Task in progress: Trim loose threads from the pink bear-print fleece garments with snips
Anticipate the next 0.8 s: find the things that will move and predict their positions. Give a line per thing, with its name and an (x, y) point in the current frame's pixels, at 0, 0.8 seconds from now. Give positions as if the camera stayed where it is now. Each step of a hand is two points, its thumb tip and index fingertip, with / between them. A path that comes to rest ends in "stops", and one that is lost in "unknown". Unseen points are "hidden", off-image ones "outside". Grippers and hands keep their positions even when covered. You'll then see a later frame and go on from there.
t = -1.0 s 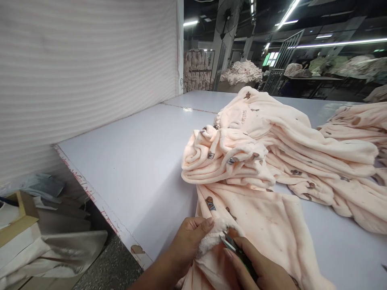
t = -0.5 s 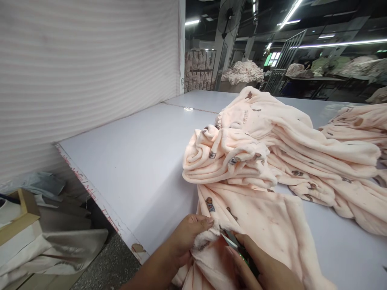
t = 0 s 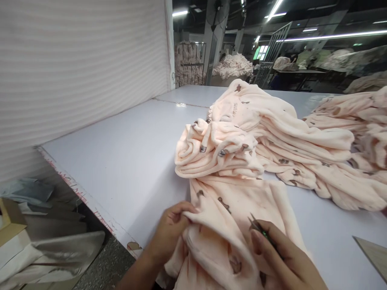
pink bear-print fleece garment: (227, 230) (230, 237)
green thread snips: (261, 231) (290, 252)
left hand: (190, 210)/(193, 212) (245, 286)/(247, 274)
right hand: (260, 232)/(256, 235) (287, 253)/(274, 247)

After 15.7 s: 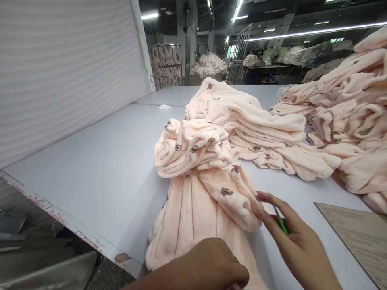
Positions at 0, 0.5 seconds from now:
green thread snips: (281, 222) (257, 224)
left hand: outside (228, 221)/(227, 212)
right hand: (259, 209)/(258, 197) (243, 218)/(241, 216)

